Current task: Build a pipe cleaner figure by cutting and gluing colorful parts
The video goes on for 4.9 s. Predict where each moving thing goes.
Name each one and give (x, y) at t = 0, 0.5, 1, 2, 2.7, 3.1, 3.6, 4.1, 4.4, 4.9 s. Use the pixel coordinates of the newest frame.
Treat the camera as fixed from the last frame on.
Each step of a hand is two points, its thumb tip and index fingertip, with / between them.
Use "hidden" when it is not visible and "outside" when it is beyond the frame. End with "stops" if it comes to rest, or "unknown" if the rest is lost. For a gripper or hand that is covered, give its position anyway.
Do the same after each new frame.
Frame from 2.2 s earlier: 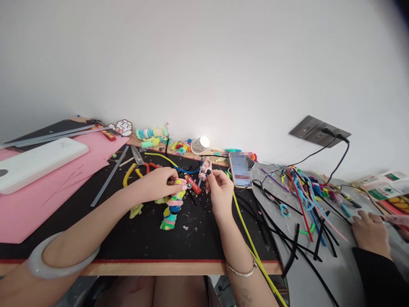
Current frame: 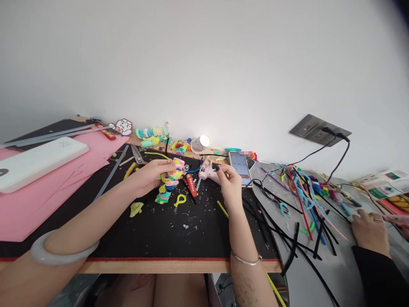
multicolored pipe cleaner figure: (171, 180) (175, 187) stops
pink hot glue gun: (209, 171) (209, 172) (216, 163) (205, 173) (206, 172) (209, 171) (206, 174) stops
left hand: (181, 166)/(183, 165) (184, 175)/(189, 174) (188, 179)/(191, 176) (189, 178)/(191, 164) (186, 183)/(191, 164) (187, 183)/(192, 165) (186, 183)/(189, 164) stops
right hand: (220, 169)/(217, 173) (216, 180)/(217, 169) (214, 172)/(215, 165) (202, 182)/(200, 174) (204, 180)/(202, 171) (206, 179)/(204, 171) (203, 183)/(200, 178) stops

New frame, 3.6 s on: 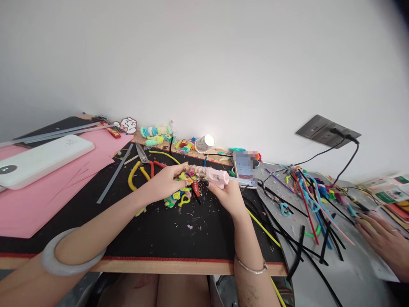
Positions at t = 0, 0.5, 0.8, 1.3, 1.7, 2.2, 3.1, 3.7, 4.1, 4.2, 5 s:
pink hot glue gun: (213, 175) (213, 175) (215, 174) (212, 175) (215, 173) (213, 175) (223, 169) (217, 169) stops
left hand: (191, 183)/(193, 164) (190, 183)/(194, 165) (191, 182)/(193, 164) (191, 183)/(192, 162) (190, 182)/(192, 162) (190, 182)/(192, 163) (194, 187)/(200, 176) (191, 188)/(197, 174) (193, 188)/(198, 174) (194, 190)/(199, 176) (193, 194)/(199, 180)
right hand: (208, 183)/(205, 178) (208, 183)/(206, 178) (209, 182)/(207, 176) (208, 182)/(206, 177) (210, 181)/(208, 175) (208, 183)/(206, 179) (225, 178)/(226, 168) (221, 185)/(218, 184) (222, 178)/(219, 179) (219, 175)/(216, 176) (203, 180)/(202, 180)

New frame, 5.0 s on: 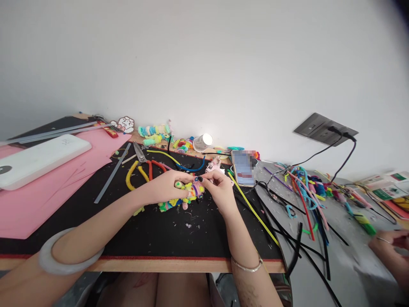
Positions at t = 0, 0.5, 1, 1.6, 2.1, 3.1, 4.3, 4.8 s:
right hand: (201, 179)/(200, 179) (203, 178)/(202, 178) (206, 178)/(199, 173) (210, 176)/(205, 172) (204, 181)/(199, 177) stops

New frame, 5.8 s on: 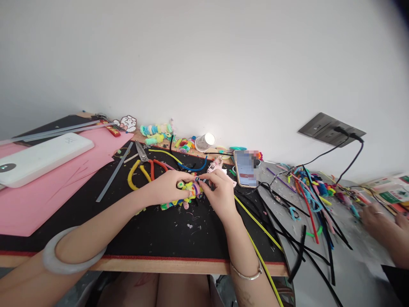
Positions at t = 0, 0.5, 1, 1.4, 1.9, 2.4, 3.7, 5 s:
multicolored pipe cleaner figure: (184, 193) (184, 193) (185, 193) (185, 192) (185, 193) (184, 187) (182, 162) (182, 161)
pink hot glue gun: (217, 165) (217, 165) (217, 165) (217, 165) (217, 165) (217, 165) (218, 167) (238, 163)
left hand: (191, 192)/(198, 185) (190, 192)/(199, 181) (190, 192)/(200, 179) (192, 192)/(201, 182) (191, 192)/(200, 182) (193, 184)/(195, 170) (184, 163)/(183, 154) (188, 170)/(186, 153)
right hand: (203, 181)/(199, 178) (203, 181)/(199, 178) (203, 182)/(199, 178) (203, 181)/(200, 177) (204, 182)/(200, 178) (218, 174)/(211, 172) (223, 177)/(224, 168) (233, 173)/(231, 168)

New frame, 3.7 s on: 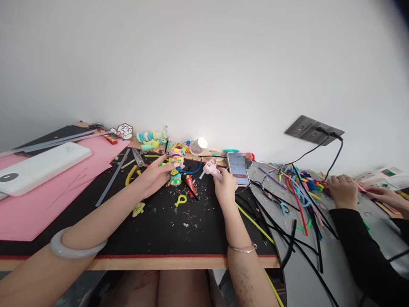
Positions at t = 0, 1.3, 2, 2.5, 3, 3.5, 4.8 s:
pink hot glue gun: (212, 169) (229, 164) (217, 165) (217, 165) (216, 165) (215, 166) (208, 173)
left hand: (179, 166)/(177, 157) (182, 171)/(180, 157) (183, 170)/(182, 165) (179, 165)/(180, 165) (180, 164)/(182, 163) (176, 159)/(179, 163) (184, 168)/(185, 161)
right hand: (216, 178)/(218, 169) (225, 173)/(223, 169) (212, 172)/(212, 164) (212, 171)/(213, 162) (212, 172)/(214, 162) (213, 173)/(207, 166) (213, 181)/(215, 169)

